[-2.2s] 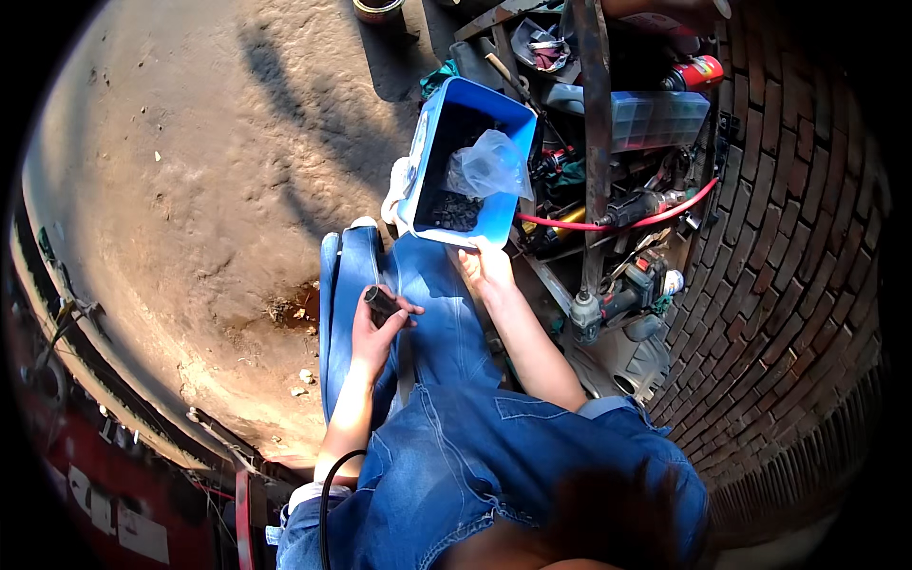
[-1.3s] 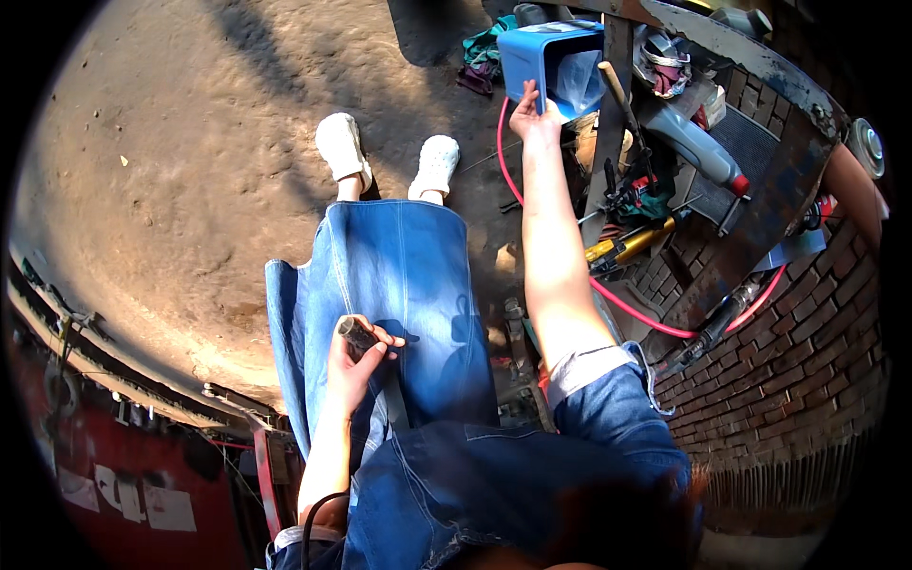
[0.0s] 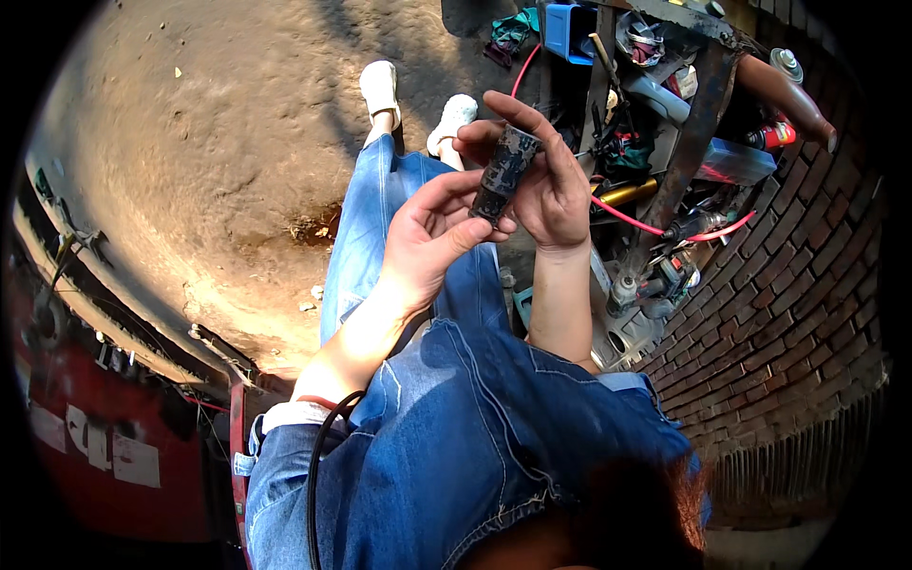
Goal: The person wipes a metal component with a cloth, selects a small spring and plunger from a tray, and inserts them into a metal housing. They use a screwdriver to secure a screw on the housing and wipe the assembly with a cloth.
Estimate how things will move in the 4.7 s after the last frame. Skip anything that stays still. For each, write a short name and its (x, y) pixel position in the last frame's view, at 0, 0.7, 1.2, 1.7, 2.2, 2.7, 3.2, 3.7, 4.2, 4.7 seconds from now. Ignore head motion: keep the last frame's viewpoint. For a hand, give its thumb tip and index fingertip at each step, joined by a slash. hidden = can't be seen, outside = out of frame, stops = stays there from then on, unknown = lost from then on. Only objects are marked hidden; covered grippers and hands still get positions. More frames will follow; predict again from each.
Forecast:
worn black deep socket: (503, 175) (451, 68) outside outside hidden hidden outside outside outside hidden
left hand: (487, 224)/(487, 176) (423, 100)/(442, 92) outside outside unknown
right hand: (565, 132)/(490, 96) (470, 29)/(456, 12) outside unknown

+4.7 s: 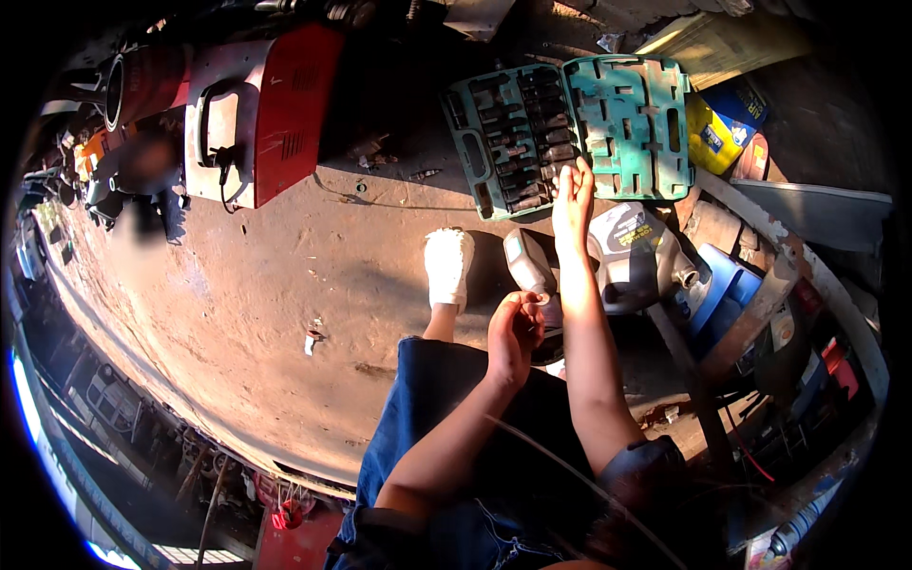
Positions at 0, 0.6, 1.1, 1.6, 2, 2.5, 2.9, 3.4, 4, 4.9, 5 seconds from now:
clear compartment organizer box: (812, 474) (812, 474) (812, 474) (812, 474) (812, 474) (812, 474) (812, 474) (814, 483) (808, 503) stops
left hand: (516, 296)/(535, 300) (547, 433)/(576, 441) outside outside outside outside (752, 535)/(763, 515) (782, 501)/(787, 488) (832, 407)/(841, 405) unknown
right hand: (566, 173)/(584, 161) (622, 518)/(634, 504) outside/(642, 564) outside/(682, 566) outside/(702, 562) outside/(706, 568) (752, 552)/(758, 542) (790, 510)/(793, 502) (796, 510)/(795, 496) stops

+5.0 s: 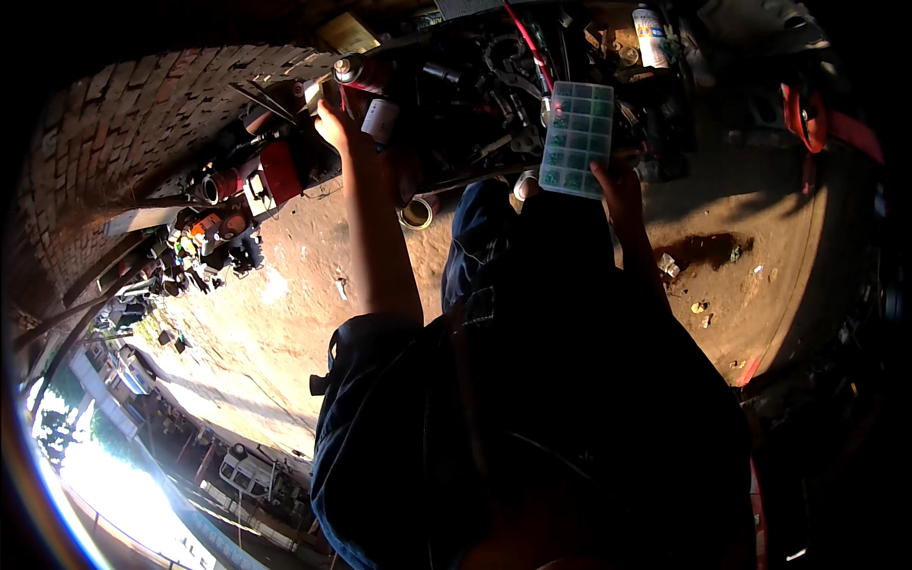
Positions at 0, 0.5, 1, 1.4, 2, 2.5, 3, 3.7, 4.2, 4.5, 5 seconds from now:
clear compartment organizer box: (577, 138) (590, 155) (605, 169) (589, 152) (539, 123) (508, 100) stops
silver deep socket: hidden hidden hidden (462, 156) (447, 191) (446, 188) hidden hidden hidden hidden hidden
dark steel deep socket: hidden hidden hidden hidden hidden hidden hidden (482, 146) (499, 152) (520, 152) (535, 141)
left hand: (325, 97)/(329, 95) (445, 74)/(448, 64) (446, 76)/(436, 71) (465, 157)/(476, 151) (466, 189)/(468, 188) (464, 184)/(463, 187) (470, 169)/(469, 175) (468, 169)/(460, 168) (477, 169)/(467, 167) (476, 165)/(463, 160) (471, 160)/(455, 153)
right hand: (594, 163)/(596, 161) (605, 187)/(609, 182) (619, 200)/(618, 200) (605, 182)/(607, 180) (554, 147)/(562, 141) (486, 147)/(482, 118) (483, 133)/(475, 107) (488, 158)/(473, 127) (498, 135)/(474, 119) (517, 133)/(497, 139) (532, 116)/(512, 123)

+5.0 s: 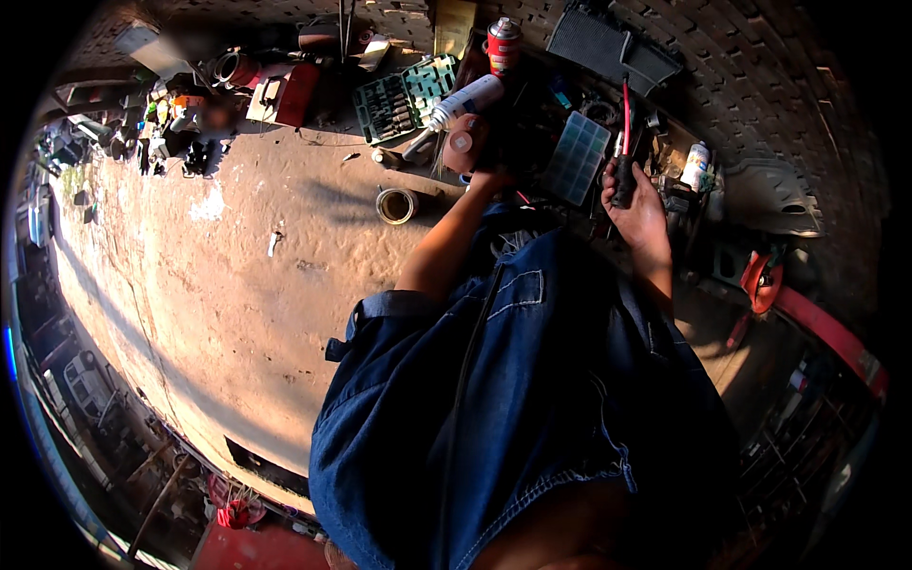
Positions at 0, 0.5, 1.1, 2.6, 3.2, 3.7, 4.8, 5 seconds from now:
silver deep socket: hidden hidden hidden (439, 257) (389, 269) (358, 223) (344, 151) (345, 150)
dark steel deep socket: (623, 181) (629, 173) (617, 174) (563, 274) (420, 278) (375, 231) (353, 149) (353, 147)
left hand: (516, 177)/(501, 165) (518, 182)/(511, 179) (519, 183)/(514, 184) (455, 250)/(461, 251) (405, 278)/(411, 270) (376, 233)/(376, 235) (354, 147)/(355, 150) (355, 144)/(355, 147)
right hand: (632, 164)/(615, 160) (642, 157)/(626, 150) (631, 157)/(619, 148) (575, 258)/(571, 249) (417, 265)/(426, 253) (383, 223)/(387, 216) (365, 135)/(371, 134) (374, 120)/(378, 114)

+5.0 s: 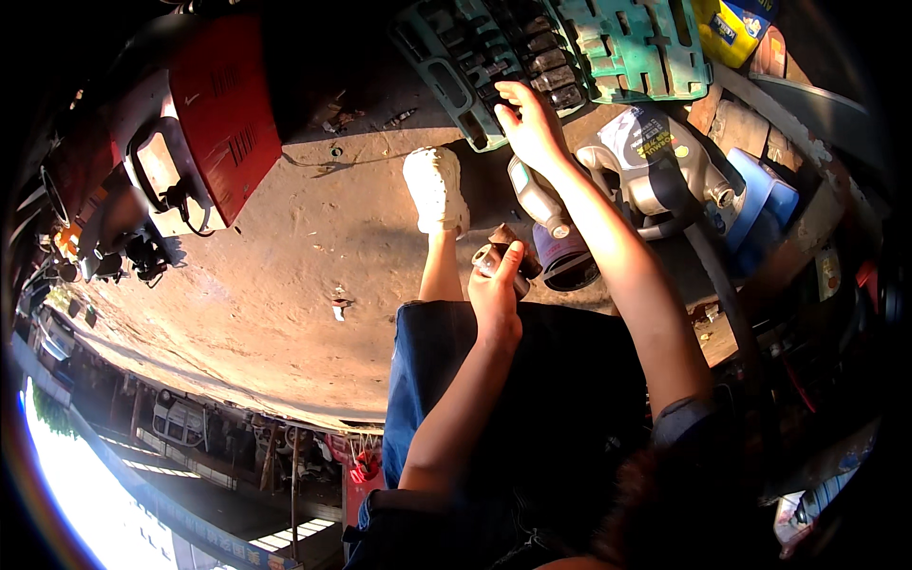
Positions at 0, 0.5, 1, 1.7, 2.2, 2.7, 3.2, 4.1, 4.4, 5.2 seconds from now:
silver deep socket: (494, 265) (504, 244) (511, 236) (522, 234) (537, 239) (489, 231) (470, 225) (511, 231) (508, 230) (601, 309)
dark steel deep socket: (516, 251) (520, 222) (530, 216) (541, 216) (553, 217) (482, 203) (472, 195) (522, 203) (519, 204) (621, 312)
long dark socket with metal end: hidden hidden outside (465, 15) (492, 24) (509, 152) (557, 103) (467, 11) hidden hidden
left hand: (520, 244)/(516, 243) (529, 224)/(524, 226) (540, 218)/(537, 215) (553, 216)/(548, 219) (566, 223)/(562, 221) (457, 218)/(480, 180) (454, 199)/(470, 177) (508, 202)/(517, 189) (507, 203)/(514, 188) (626, 305)/(627, 301)
right hand: (501, 108)/(503, 87) (458, 6)/outside outside (496, 4)/outside (523, 14)/outside (521, 148)/(519, 130) (578, 92)/(566, 83) (452, 4)/outside (463, 20)/(478, 16) (636, 292)/(620, 279)

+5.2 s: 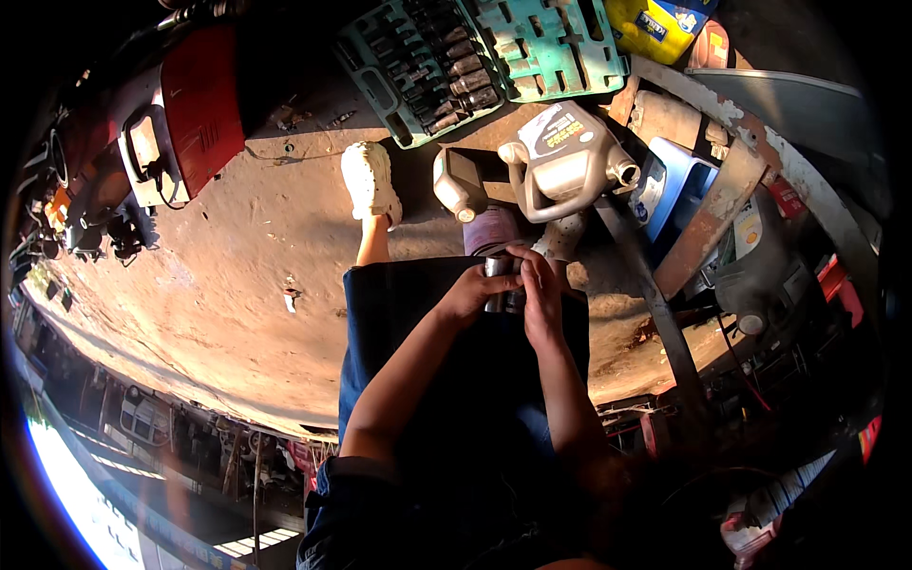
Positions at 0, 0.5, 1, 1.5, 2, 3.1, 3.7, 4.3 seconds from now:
clear compartment organizer box: hidden (815, 399) (815, 399) (815, 399) (815, 399) (803, 368) (780, 413) (800, 433)
silver deep socket: (494, 282) (551, 486) (576, 533) outside (608, 539) hidden hidden hidden
dark steel deep socket: (514, 285) (561, 508) (732, 482) (734, 442) hidden hidden hidden hidden
left hand: (519, 278)/(523, 277) (561, 502)/(562, 490) (626, 555)/(625, 542) (614, 565)/(615, 548) (623, 535)/(623, 525) (781, 371)/(770, 355) (740, 411)/(736, 403) (764, 426)/(760, 420)
right hand: (526, 264)/(512, 254) (539, 528)/(584, 487) (715, 484)/(758, 474) (727, 447)/(755, 431) (709, 475)/(722, 465) (780, 415)/(787, 401) (799, 410)/(810, 402) (777, 418)/(786, 415)

